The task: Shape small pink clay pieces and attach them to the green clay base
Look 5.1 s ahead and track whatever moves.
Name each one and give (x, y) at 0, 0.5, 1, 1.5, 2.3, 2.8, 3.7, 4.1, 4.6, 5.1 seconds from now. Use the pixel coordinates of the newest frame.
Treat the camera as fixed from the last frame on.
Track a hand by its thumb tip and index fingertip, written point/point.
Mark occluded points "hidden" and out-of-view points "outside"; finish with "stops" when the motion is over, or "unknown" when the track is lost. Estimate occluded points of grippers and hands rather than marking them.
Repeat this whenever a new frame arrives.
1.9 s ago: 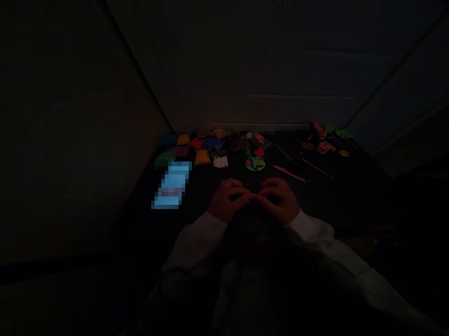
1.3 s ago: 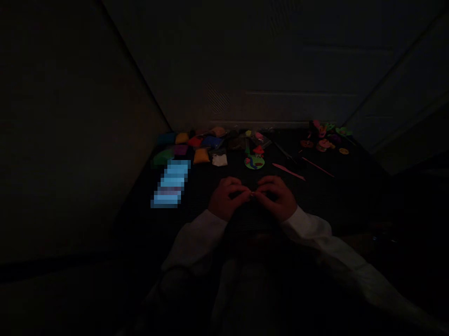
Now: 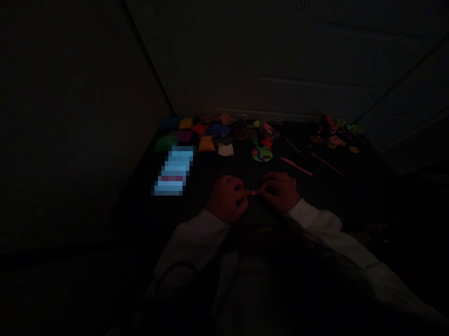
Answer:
small pink clay piece: hidden hidden hidden (272, 188) (272, 188) (272, 188) (272, 188) (271, 189) (271, 188) (261, 192)
right hand: (259, 192)/(261, 192) (259, 191)/(261, 192) (264, 189)/(265, 188) (275, 187)/(273, 184) (274, 189)/(272, 185) (283, 194)/(272, 185) (279, 189)/(273, 183) (274, 187)/(271, 187) (273, 186)/(272, 187) (264, 189)/(262, 190)

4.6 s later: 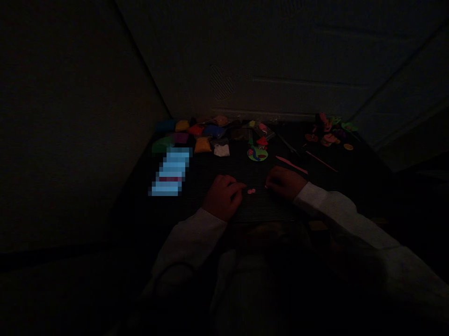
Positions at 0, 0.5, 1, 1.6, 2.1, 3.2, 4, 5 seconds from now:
small pink clay piece: (267, 187) (257, 191) (256, 189) hidden hidden hidden hidden hidden
right hand: (268, 185)/(267, 185) (259, 188)/(258, 189) (258, 187)/(257, 188) (261, 186)/(257, 186) (267, 199)/(254, 190) stops

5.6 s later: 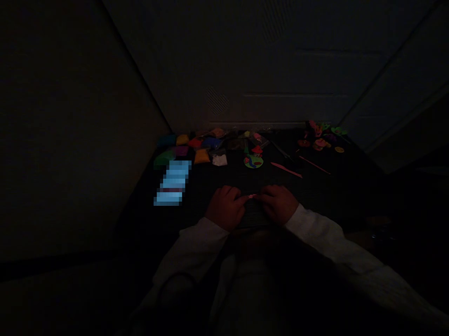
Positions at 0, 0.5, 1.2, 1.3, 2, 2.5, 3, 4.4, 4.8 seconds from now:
left hand: (242, 205)/(251, 196) (241, 203)/(248, 194) (230, 195)/(237, 190) stops
right hand: (263, 204)/(253, 197) (264, 203)/(255, 193) (254, 212)/(247, 199) (254, 213)/(246, 200) (254, 212)/(247, 199) stops

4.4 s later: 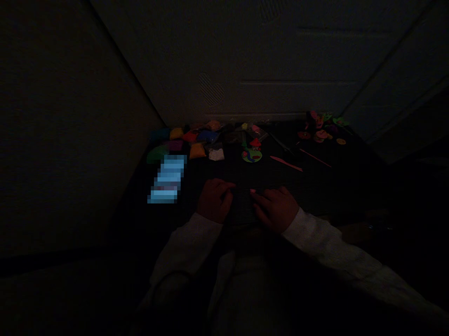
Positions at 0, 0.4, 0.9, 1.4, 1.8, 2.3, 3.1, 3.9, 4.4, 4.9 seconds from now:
pink clay strip: (253, 191) (253, 191) (253, 192) (257, 191) (256, 191) (257, 190) (273, 203) (273, 201) stops
left hand: (229, 191)/(235, 186) (229, 191)/(235, 186) (229, 191)/(235, 186) (229, 191)/(235, 187) (245, 193)/(244, 191) (258, 192)/(255, 191) (268, 210)/(270, 208) (270, 205)/(267, 204) (269, 204)/(268, 201) (269, 201)/(268, 199)
right hand: (256, 207)/(251, 193) (256, 207)/(251, 194) (257, 208)/(251, 196) (260, 207)/(255, 195) (279, 197)/(274, 193) (283, 194)/(277, 191) (288, 180)/(286, 172) (282, 213)/(280, 190) (283, 211)/(278, 198) (286, 209)/(277, 197)

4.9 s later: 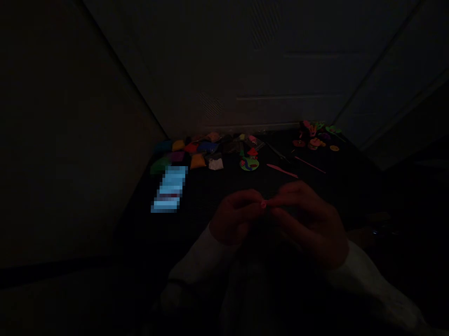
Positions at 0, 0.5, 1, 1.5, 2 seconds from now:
pink clay strip: (263, 204) (253, 195) (252, 190) (261, 202) (263, 204)
thin pink sculpting tool: (310, 164) (310, 164) (316, 162) (310, 213) (297, 215)
left hand: (262, 207)/(261, 205) (254, 196)/(250, 200) (251, 193)/(248, 196) (259, 204)/(257, 208) (260, 206)/(258, 209)
right hand: (276, 213)/(268, 203) (309, 165)/(310, 160) (322, 166)/(320, 163) (339, 235)/(327, 218) (323, 236)/(313, 221)

